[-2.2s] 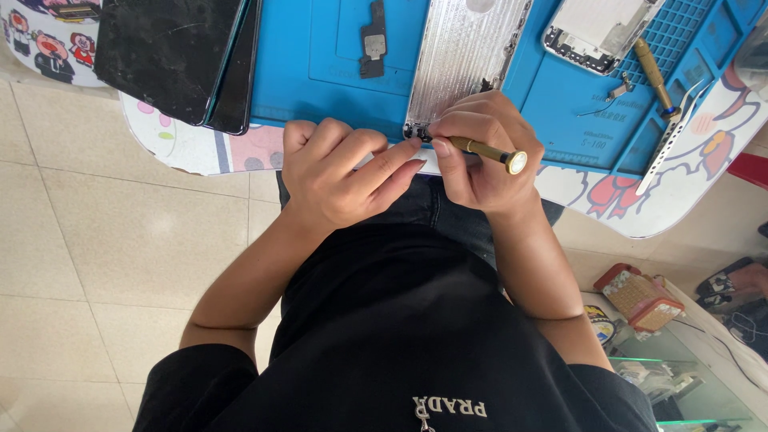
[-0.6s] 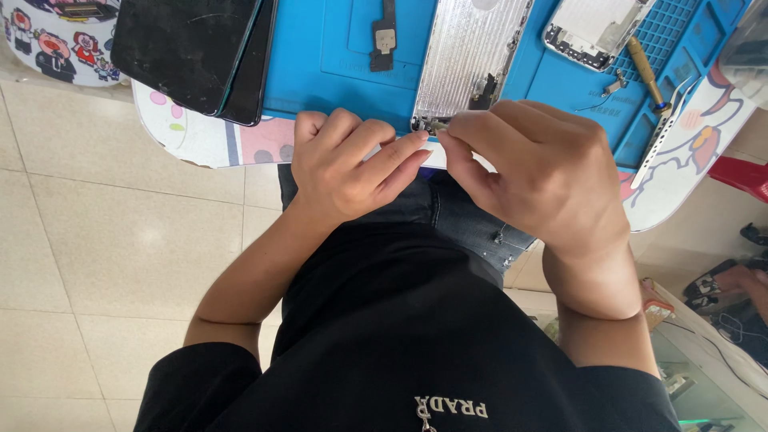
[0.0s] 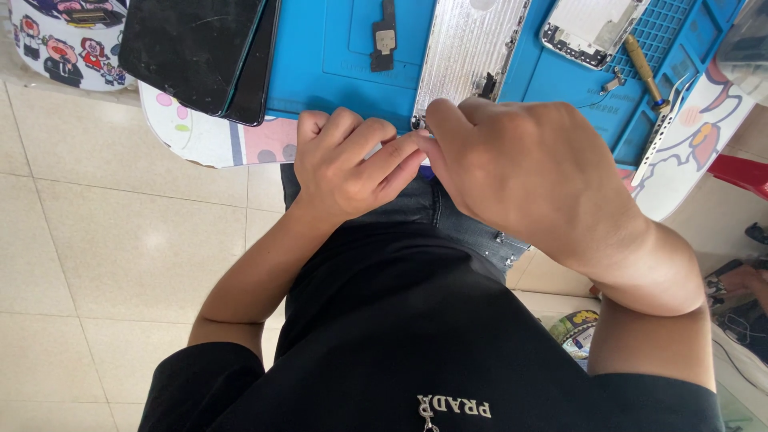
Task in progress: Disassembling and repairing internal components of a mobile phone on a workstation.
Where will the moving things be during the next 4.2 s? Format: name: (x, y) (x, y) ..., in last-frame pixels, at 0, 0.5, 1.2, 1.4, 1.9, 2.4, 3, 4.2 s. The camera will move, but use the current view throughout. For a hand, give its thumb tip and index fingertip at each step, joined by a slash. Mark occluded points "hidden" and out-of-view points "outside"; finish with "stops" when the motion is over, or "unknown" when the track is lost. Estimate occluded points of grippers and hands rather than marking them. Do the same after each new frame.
gold precision screwdriver with black band: (440, 125) (443, 130) (467, 126) (544, 133) (559, 137) (557, 140) (551, 145) (572, 159)
left hand: (423, 148)/(419, 132) (426, 149)/(421, 132) (425, 149)/(423, 130) (449, 300)/(428, 281) (513, 246)/(517, 221) (524, 203)/(541, 175) (454, 141)/(463, 102) (450, 139)/(457, 135)
right hand: (420, 150)/(463, 144) (439, 142)/(470, 127) (445, 130)/(469, 124) (531, 130)/(540, 123) (552, 136)/(561, 122) (550, 138)/(562, 126) (542, 143)/(557, 130) (555, 155)/(568, 149)

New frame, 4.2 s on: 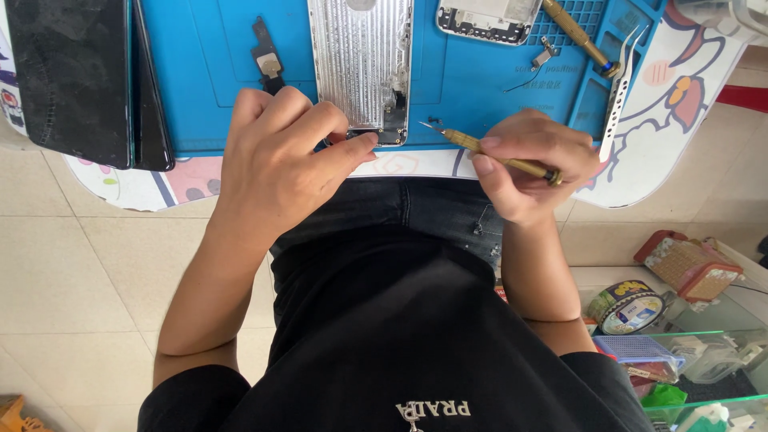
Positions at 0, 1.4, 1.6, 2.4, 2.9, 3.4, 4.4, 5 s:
gold precision screwdriver with black band: (497, 156) (597, 132) stops
left hand: (366, 154)/(368, 149) (495, 146)/(497, 126) (507, 136)/(510, 112) (507, 144)/(514, 126) (505, 144)/(512, 129) (507, 141)/(512, 125) (503, 140)/(504, 131) (509, 146)/(505, 125)
right hand: (478, 153)/(490, 145) (601, 132)/(583, 118) (604, 139)/(584, 122) (607, 134)/(588, 121) (610, 138)/(588, 121) (605, 135)/(586, 122) stops

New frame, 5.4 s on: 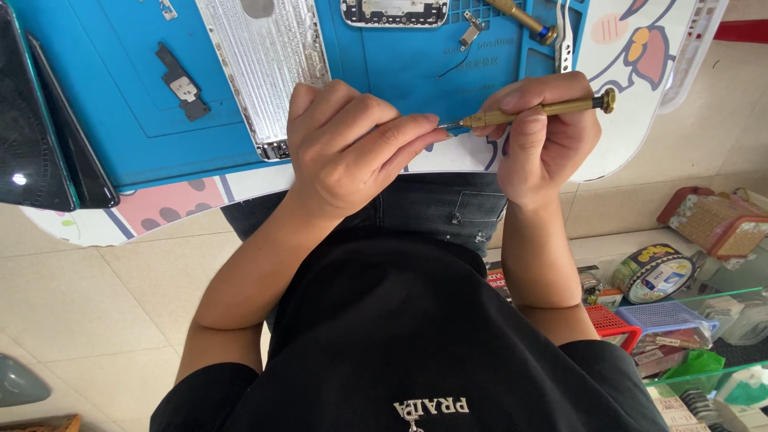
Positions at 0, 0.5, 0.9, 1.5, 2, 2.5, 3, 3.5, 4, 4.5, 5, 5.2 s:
gold precision screwdriver with black band: (532, 112) (535, 112) (532, 113) (536, 118) (536, 115) (535, 116) (534, 116) (514, 121) (410, 153) (400, 163) (406, 157) (403, 158)
left hand: (441, 139)/(428, 119) (445, 143)/(426, 121) (445, 141)/(427, 123) (448, 143)/(424, 130) (445, 138)/(429, 121) (447, 141)/(431, 119) (446, 146)/(430, 117) (295, 159)/(311, 140) (305, 167)/(313, 153) (309, 177)/(313, 146) (308, 182)/(321, 148) (307, 180)/(324, 147)
right hand: (531, 119)/(522, 98) (538, 116)/(525, 98) (533, 118)/(522, 100) (538, 126)/(527, 106) (539, 120)/(526, 100) (538, 127)/(525, 103) (534, 121)/(524, 102) (488, 123)/(508, 110) (374, 152)/(384, 137) (357, 167)/(379, 143) (365, 160)/(379, 138) (362, 159)/(378, 138)

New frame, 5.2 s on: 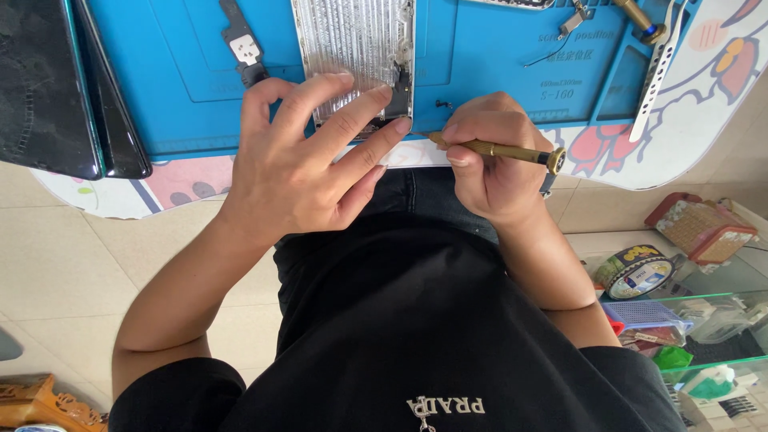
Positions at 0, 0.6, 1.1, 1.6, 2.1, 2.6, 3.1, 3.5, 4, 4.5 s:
gold precision screwdriver with black band: (492, 149) (485, 155) (478, 162) (490, 148) (497, 145) (498, 139) (503, 158) (498, 172) (471, 170) (479, 176)
right hand: (445, 146)/(461, 124) (433, 152)/(456, 132) (417, 157)/(447, 135) (433, 151)/(462, 124) (439, 147)/(467, 121) (443, 148)/(473, 119) (458, 150)/(476, 135) (474, 160)/(482, 144) (456, 160)/(455, 140) (470, 163)/(466, 150)

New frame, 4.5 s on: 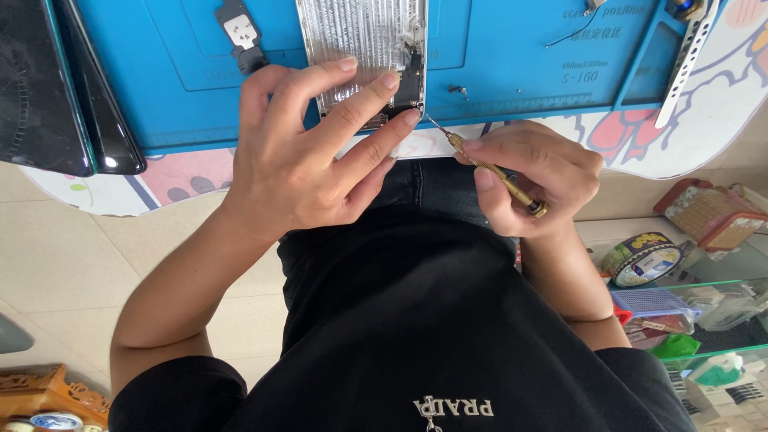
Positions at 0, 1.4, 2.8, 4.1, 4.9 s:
gold precision screwdriver with black band: (492, 170) (491, 176) (503, 165) (513, 174) (527, 161)
left hand: (379, 150)/(403, 120) (381, 127)/(401, 101) (358, 145)/(406, 106) (414, 145)/(420, 138) (399, 153)/(415, 132)
right hand: (482, 157)/(478, 142) (479, 162)/(475, 148) (484, 151)/(487, 135) (498, 167)/(488, 151) (502, 166)/(504, 141)

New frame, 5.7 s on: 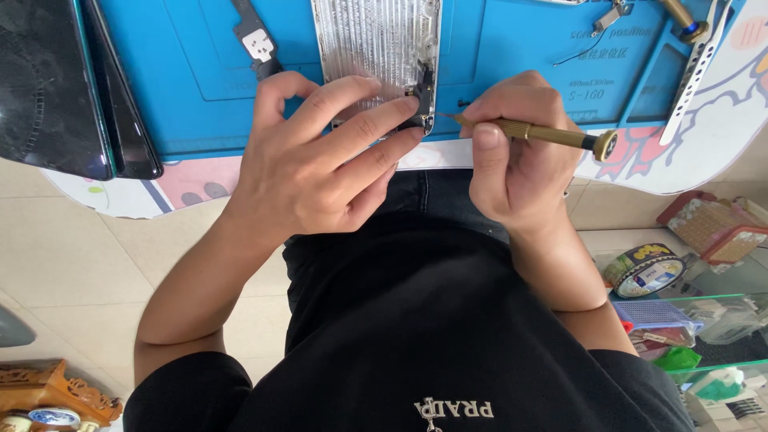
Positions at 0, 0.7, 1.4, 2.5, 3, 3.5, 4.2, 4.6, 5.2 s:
gold precision screwdriver with black band: (533, 132) (500, 147) (497, 142) (516, 131) (506, 184) (502, 183) (504, 179) (524, 164) (494, 182)
left hand: (378, 154)/(411, 133) (374, 151)/(398, 127) (376, 152)/(398, 129) (374, 152)/(398, 128) (427, 166)/(406, 130) (406, 148)/(403, 136) (408, 152)/(404, 136) (394, 153)/(399, 128) (391, 148)/(400, 131)
right hand: (484, 115)/(491, 104) (438, 122)/(457, 112) (438, 119)/(457, 111) (466, 117)/(474, 106) (458, 170)/(467, 153) (455, 165)/(459, 153) (455, 164)/(461, 150) (474, 143)/(475, 132) (452, 142)/(454, 134)

